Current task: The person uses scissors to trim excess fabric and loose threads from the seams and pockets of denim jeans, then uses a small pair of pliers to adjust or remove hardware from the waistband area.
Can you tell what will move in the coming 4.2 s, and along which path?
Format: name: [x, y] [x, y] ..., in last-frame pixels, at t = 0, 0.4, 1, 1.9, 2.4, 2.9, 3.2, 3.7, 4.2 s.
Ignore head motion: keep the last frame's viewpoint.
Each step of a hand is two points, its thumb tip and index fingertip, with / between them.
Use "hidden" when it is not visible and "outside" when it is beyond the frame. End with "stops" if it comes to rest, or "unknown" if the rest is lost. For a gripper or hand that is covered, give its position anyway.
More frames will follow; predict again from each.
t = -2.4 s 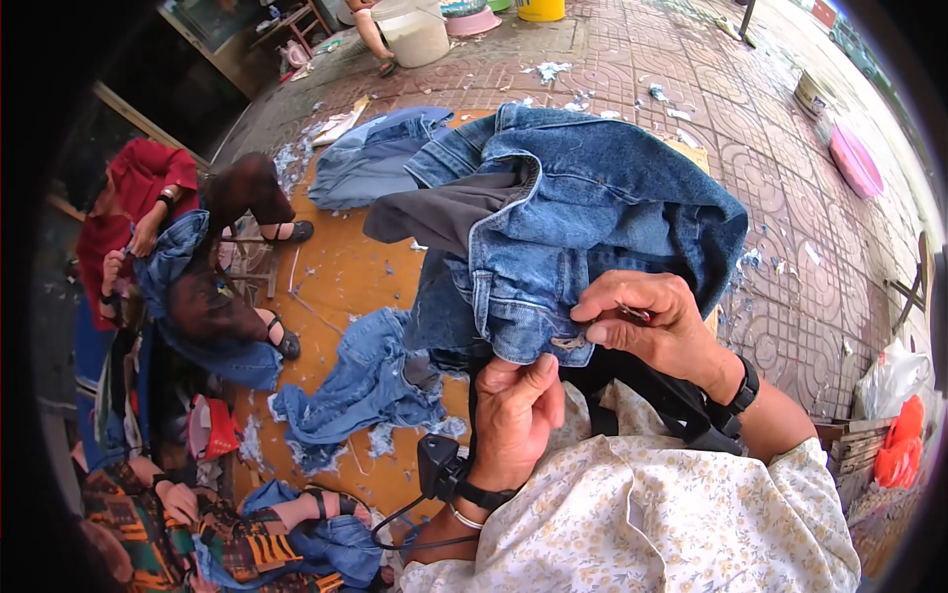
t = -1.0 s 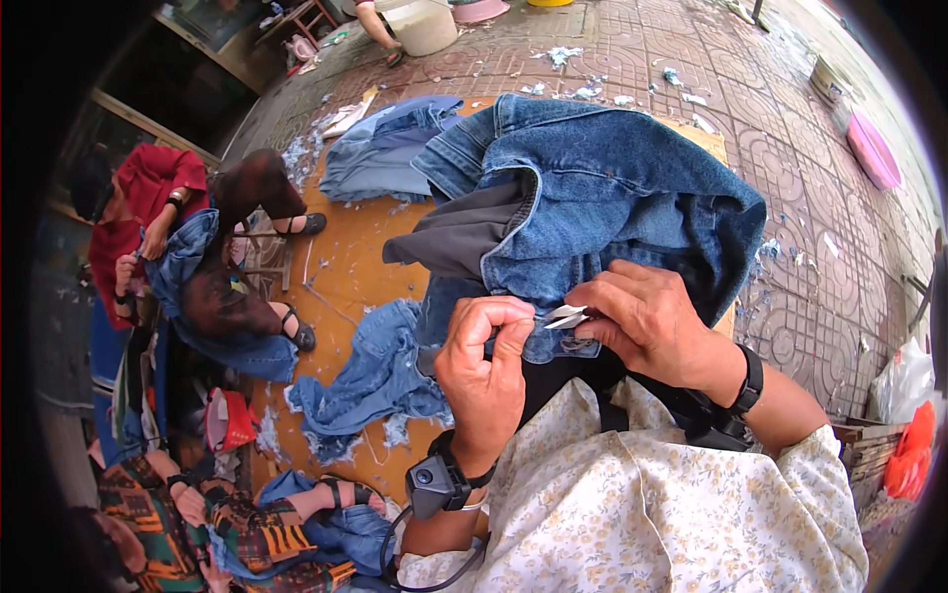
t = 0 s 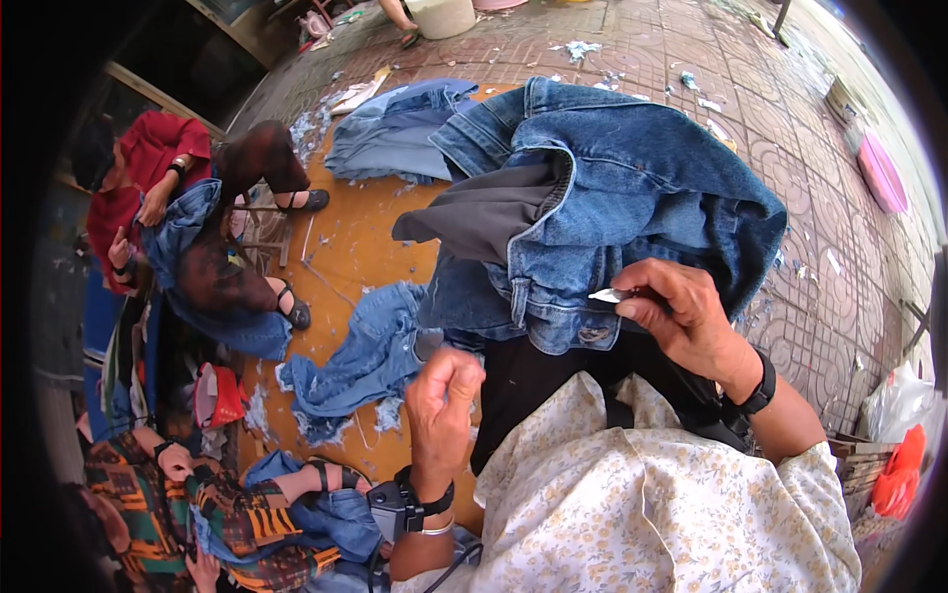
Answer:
dark blue jeans with grey pocket lining: [592, 200] [592, 200] [578, 206] [560, 213] [554, 215] [553, 216] [578, 209] [601, 214] [611, 212]
small thread snips: [619, 296] [623, 298] [544, 331] hidden hidden hidden [638, 247] [631, 351] [648, 309]
left hand: [485, 376]/[481, 381] [499, 366]/[484, 341] [517, 336]/[514, 336] [519, 340]/[513, 341] [520, 344]/[513, 345] [519, 355]/[513, 357] [503, 397]/[498, 384] [571, 346]/[586, 348] [606, 349]/[608, 326]
right hand: [620, 308]/[624, 288] [621, 320]/[624, 288] [582, 350]/[561, 323] [572, 355]/[558, 331] [570, 360]/[550, 332] [565, 357]/[555, 338] [635, 274]/[636, 238] [624, 350]/[620, 334] [618, 326]/[626, 332]

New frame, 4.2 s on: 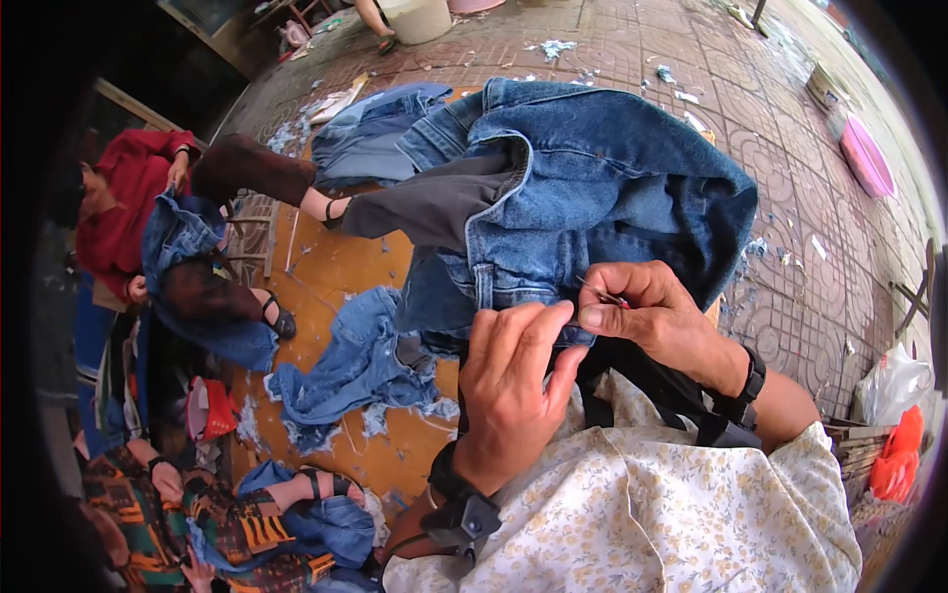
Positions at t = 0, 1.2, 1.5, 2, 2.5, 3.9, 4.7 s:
dark blue jeans with grey pocket lining: [563, 205] [560, 191] [557, 189] [557, 192] [557, 192] [557, 192] [582, 182]
small thread snips: [610, 301] [552, 301] [548, 301] [616, 259] [637, 281] [661, 243] [642, 140]
left hand: [569, 344]/[566, 320] [525, 307]/[516, 314] [523, 303]/[515, 311] [423, 392]/[419, 398] [490, 377]/[488, 349] [486, 281]/[472, 248] [604, 205]/[601, 188]
right hand: [579, 320]/[589, 326] [580, 299]/[579, 284] [571, 301]/[578, 288] [622, 275]/[619, 250] [639, 299]/[633, 278] [648, 253]/[648, 195] [610, 136]/[618, 137]

